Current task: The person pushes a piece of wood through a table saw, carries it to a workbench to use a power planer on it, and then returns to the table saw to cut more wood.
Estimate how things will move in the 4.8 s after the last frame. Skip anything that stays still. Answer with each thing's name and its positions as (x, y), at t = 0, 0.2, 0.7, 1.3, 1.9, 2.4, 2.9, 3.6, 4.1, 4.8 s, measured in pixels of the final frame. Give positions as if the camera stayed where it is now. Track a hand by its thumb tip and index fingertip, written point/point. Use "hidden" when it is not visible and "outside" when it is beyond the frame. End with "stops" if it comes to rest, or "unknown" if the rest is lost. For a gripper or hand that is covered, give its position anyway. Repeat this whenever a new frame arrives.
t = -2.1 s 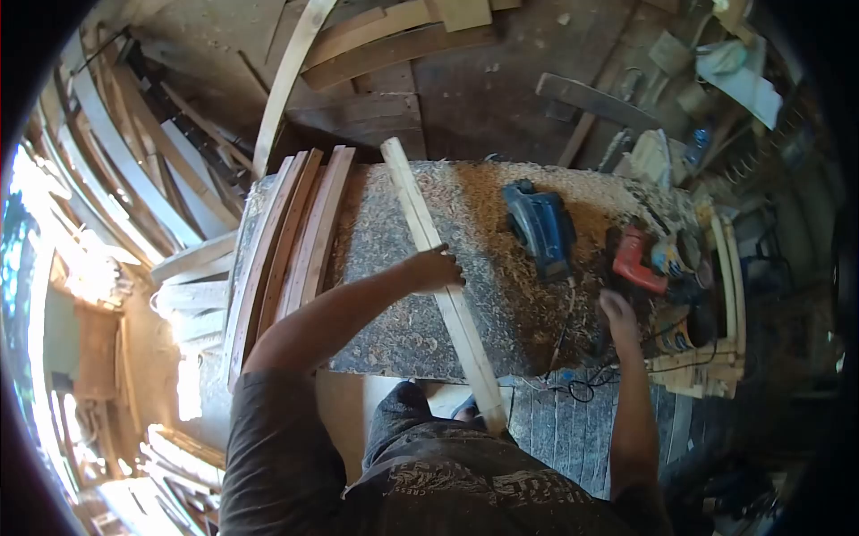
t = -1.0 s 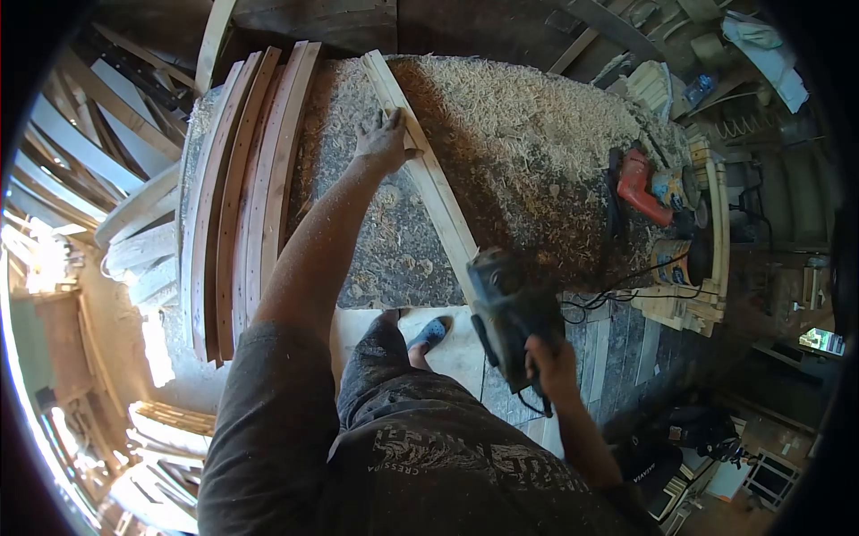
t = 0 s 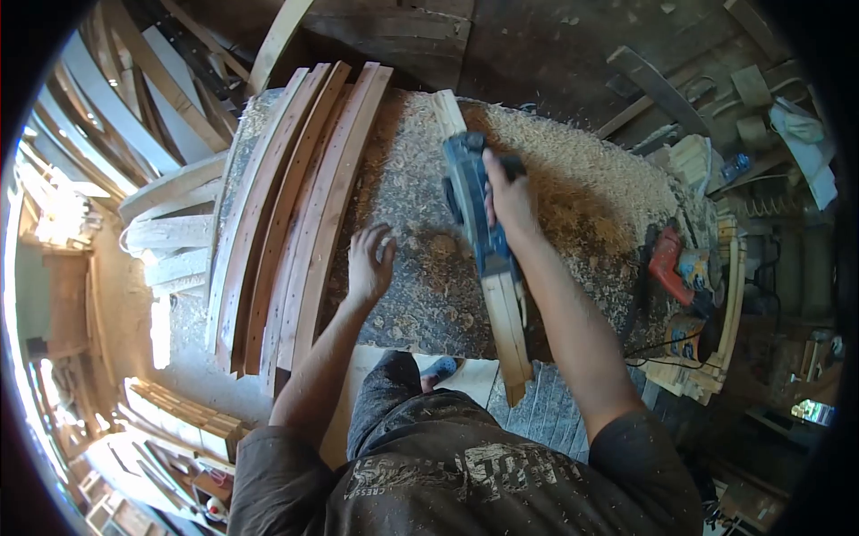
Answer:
long pale wooden plank: (489, 244) (489, 244) (489, 244) (485, 239) (491, 264) (491, 264) (485, 238) (485, 238) (482, 238) (528, 258)
blue electric hand planer: (478, 201) (463, 147) (516, 347) (474, 176) (487, 226) (530, 401) (508, 298) (448, 111) (611, 268) (621, 261)
left hand: (394, 242)/(388, 229) (404, 272)/(399, 259) (406, 295)/(407, 287) (506, 351)/(497, 343) (419, 257)/(417, 256) (474, 226)/(475, 209) (449, 210)/(453, 192) (424, 285)/(430, 275) (529, 373)/(507, 366) (547, 396)/(611, 370)
right hand: (487, 154)/(488, 194) (471, 79)/(469, 116) (547, 340)/(532, 364) (494, 123)/(486, 164) (511, 170)/(501, 207) (560, 412)/(542, 427) (541, 273)/(522, 308) (450, 57)/(456, 84) (623, 234)/(623, 241) (640, 225)/(635, 230)

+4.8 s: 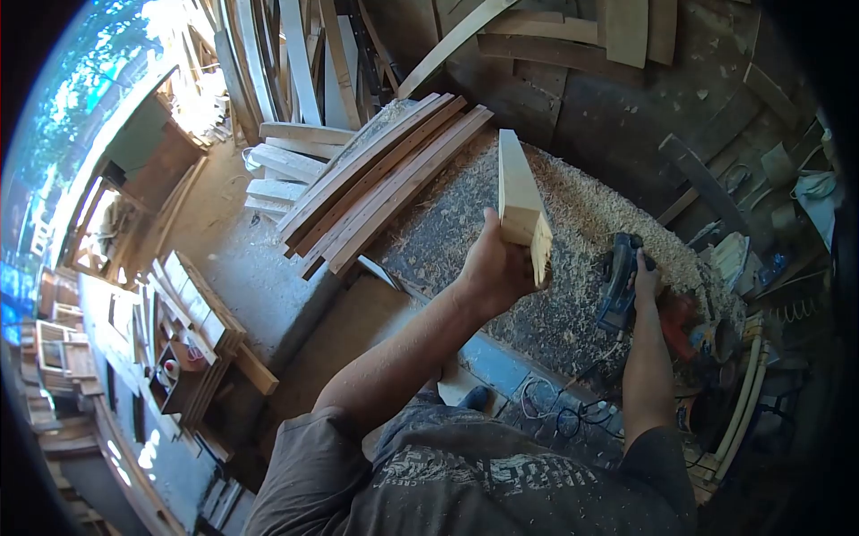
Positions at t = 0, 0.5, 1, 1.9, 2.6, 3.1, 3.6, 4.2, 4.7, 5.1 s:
long pale wooden plank: (521, 194) (522, 185) (528, 178) (452, 248) (270, 117) (196, 175) (205, 175) (190, 152) (127, 138) (122, 132)
left hand: (489, 204)/(545, 224) (485, 186)/(537, 197) (492, 176)/(547, 189) (414, 306)/(420, 321) (220, 271)/(225, 248) (81, 192)/(93, 186) (83, 155)/(93, 158) (106, 164)/(108, 170) (115, 124)/(122, 131) (109, 128)/(111, 132)
right hand: (639, 249)/(639, 262) (640, 248)/(640, 262) (639, 250)/(638, 263) (593, 253)/(608, 255) (214, 191)/(230, 167) (178, 172)/(186, 160) (176, 163)/(187, 155) (164, 139)/(175, 136) (120, 122)/(124, 115) (109, 137)/(118, 130)

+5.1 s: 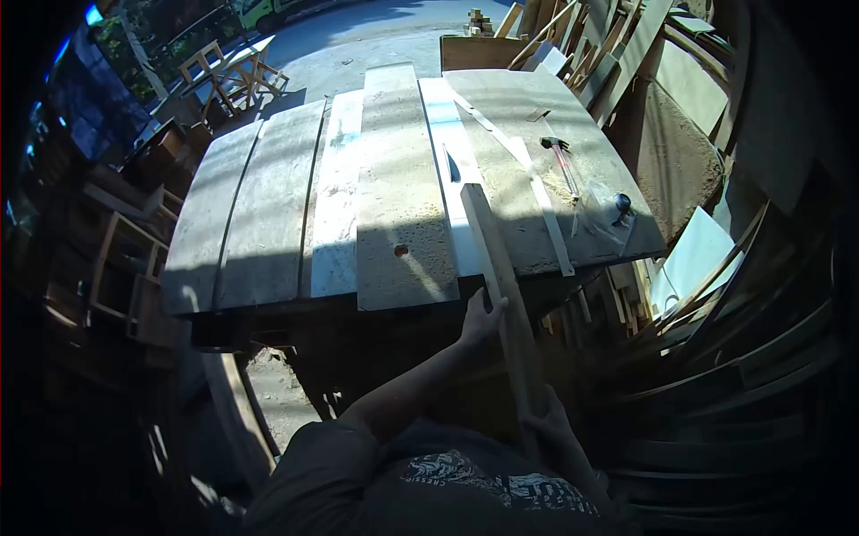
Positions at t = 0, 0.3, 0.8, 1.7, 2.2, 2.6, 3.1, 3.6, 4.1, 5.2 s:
long pale wooden plank: (507, 300) (470, 282) (464, 274) (464, 264) (464, 268) (471, 291) (465, 264) (465, 255) (463, 250) (457, 241)
left hand: (505, 300)/(492, 289) (484, 284)/(475, 252) (477, 269)/(467, 239) (478, 257)/(466, 227) (477, 258)/(466, 223) (482, 258)/(466, 223) (478, 257)/(463, 220) (478, 247)/(463, 213) (480, 253)/(463, 221) (481, 266)/(460, 229)
right hand: (521, 419)/(539, 387) (489, 373)/(500, 358) (487, 353)/(494, 341) (486, 338)/(493, 330) (485, 333)/(492, 324) (488, 355)/(494, 343) (488, 347)/(491, 338) (485, 338)/(490, 327) (483, 330)/(488, 320) (480, 310)/(484, 307)

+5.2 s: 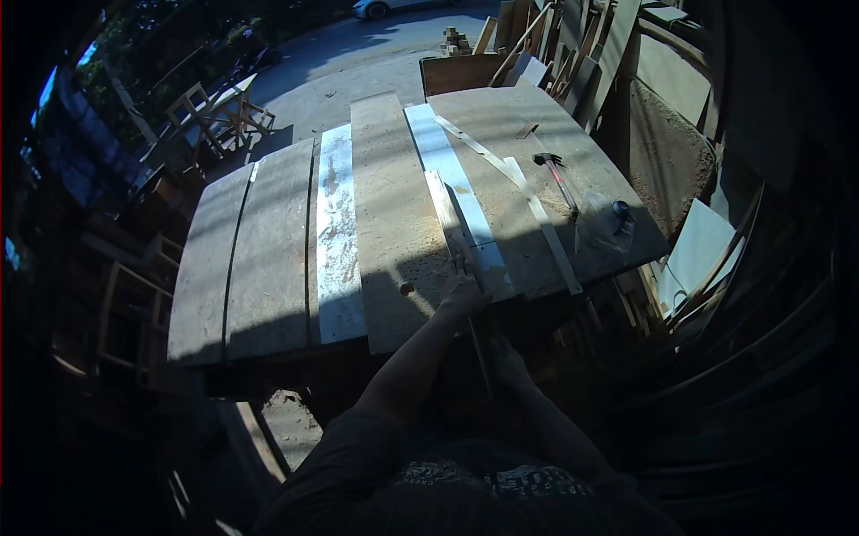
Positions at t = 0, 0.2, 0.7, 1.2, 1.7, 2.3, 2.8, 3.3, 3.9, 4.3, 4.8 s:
long pale wooden plank: (463, 275) (463, 270) (462, 261) (459, 258) (459, 255) (457, 246) (455, 237) (454, 236) (451, 231) (450, 229) (456, 220)
right hand: (494, 342)/(497, 337) (492, 337)/(495, 331) (488, 325)/(493, 321) (487, 320)/(490, 315) (483, 313)/(486, 305) (478, 307)/(485, 294) (474, 296)/(481, 287) (484, 310)/(487, 301) (481, 301)/(483, 297) (479, 303)/(483, 292) (494, 320)/(494, 302)

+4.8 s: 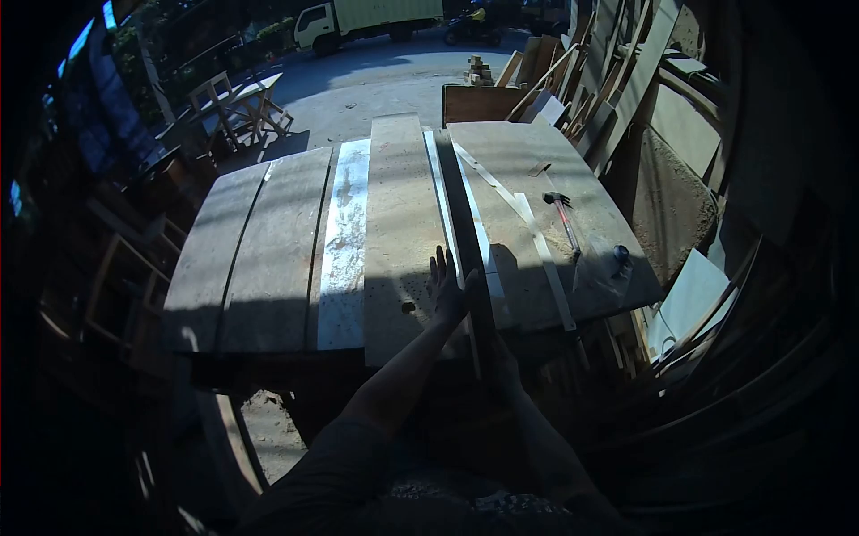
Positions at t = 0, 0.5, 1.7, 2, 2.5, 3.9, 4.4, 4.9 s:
long pale wooden plank: (466, 248) (576, 300) (484, 372) (482, 365) (480, 344) (474, 320) (472, 311) (470, 300)
left hand: (481, 281)/(454, 252) (576, 321)/(563, 309) (492, 388)/(498, 363) (486, 373)/(493, 345) (490, 351)/(490, 321) (492, 336)/(469, 300) (490, 329)/(467, 293) (488, 320)/(465, 283)
right hand: (490, 348)/(492, 330) (557, 396)/(551, 380) (505, 470)/(508, 452) (502, 452)/(505, 438) (497, 428)/(502, 415) (493, 406)/(495, 395) (490, 398)/(494, 388) (490, 389)/(492, 378)

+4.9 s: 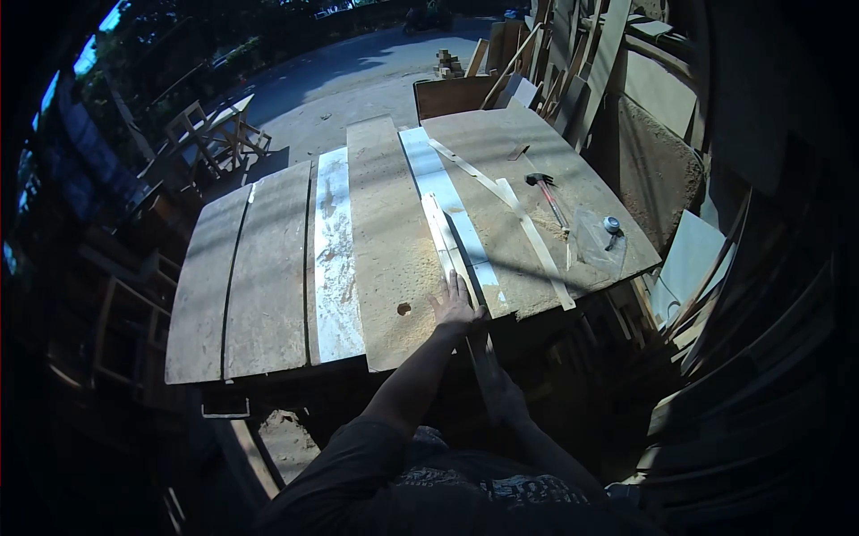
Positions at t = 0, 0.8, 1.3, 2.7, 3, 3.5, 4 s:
long pale wooden plank: (463, 292) (459, 276) (458, 273) (454, 262) (449, 260) (447, 255) (447, 249)
right hand: (495, 378)/(496, 366) (489, 359)/(493, 351) (487, 351)/(492, 351) (462, 348)/(478, 322) (466, 343)/(484, 321) (466, 341)/(483, 318) (465, 336)/(475, 315)

